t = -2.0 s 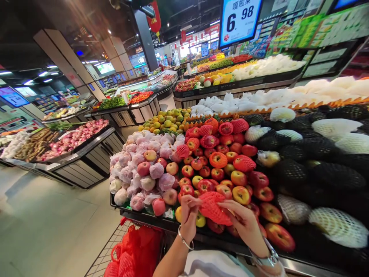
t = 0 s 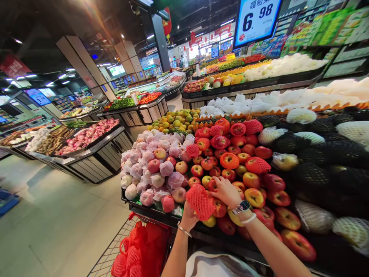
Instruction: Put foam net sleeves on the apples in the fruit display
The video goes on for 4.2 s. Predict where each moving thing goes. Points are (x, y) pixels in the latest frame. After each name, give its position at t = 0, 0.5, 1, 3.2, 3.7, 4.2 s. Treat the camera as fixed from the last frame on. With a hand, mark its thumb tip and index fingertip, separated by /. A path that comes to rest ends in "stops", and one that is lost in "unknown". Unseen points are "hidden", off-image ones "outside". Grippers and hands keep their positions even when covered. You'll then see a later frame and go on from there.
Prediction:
red foam net sleeve: (200, 202) (211, 202) (222, 197) (223, 207) (236, 220) (235, 222)
red apple: (214, 185) (229, 189) (225, 199) (223, 204) (236, 222) (236, 224)
left hand: (204, 213)/(197, 190) (213, 210)/(211, 194) (223, 214)/(222, 196) (236, 242)/(219, 185) (242, 238)/(225, 200) (240, 236)/(225, 204)
right hand: (211, 190)/(211, 178) (241, 186)/(231, 183) (239, 195)/(224, 189) (250, 220)/(236, 187) (252, 227)/(241, 208) (257, 216)/(233, 204)

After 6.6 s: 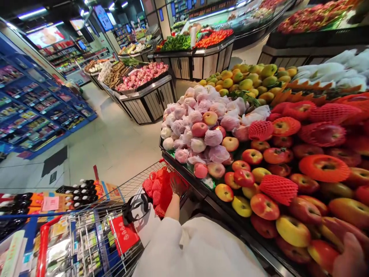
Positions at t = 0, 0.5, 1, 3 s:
orange foam net sleeve: hidden hidden (155, 154) (290, 234)

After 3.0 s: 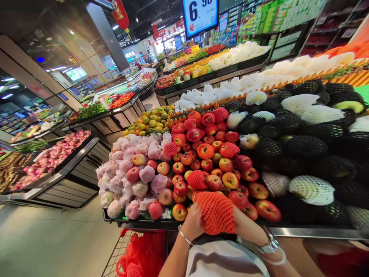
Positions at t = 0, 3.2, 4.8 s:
orange foam net sleeve: (216, 212) (204, 194) (214, 201)
red apple: hidden (219, 182) (216, 197)
left hand: (215, 222)/(214, 208) (208, 204)/(210, 192) unknown
right hand: (215, 213)/(213, 204) (219, 192)/(222, 171) (220, 206)/(214, 188)

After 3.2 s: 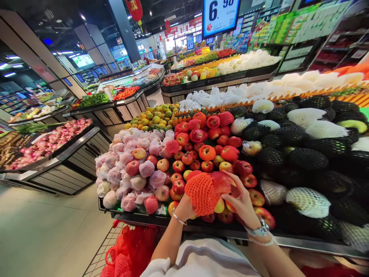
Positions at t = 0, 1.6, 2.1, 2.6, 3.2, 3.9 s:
orange foam net sleeve: (202, 193) (214, 201) (210, 198) (210, 202) (211, 197) (210, 200)
red apple: (220, 183) (216, 197) (211, 196) hidden hidden hidden
right hand: (219, 193)/(224, 173) (219, 207)/(215, 189) (225, 199)/(220, 177) (213, 215)/(213, 185) (209, 216)/(215, 179) unknown

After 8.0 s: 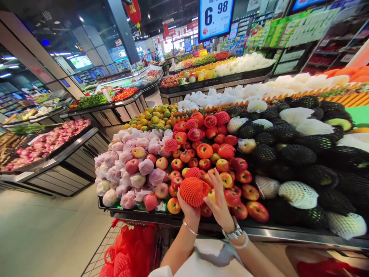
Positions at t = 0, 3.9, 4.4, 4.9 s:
apple in red foam net: (195, 135) (192, 133) (197, 151) (197, 170)
right hand: (202, 197)/(205, 174) (191, 137)/(194, 129) (202, 147)/(200, 145) (206, 162)/(195, 155)

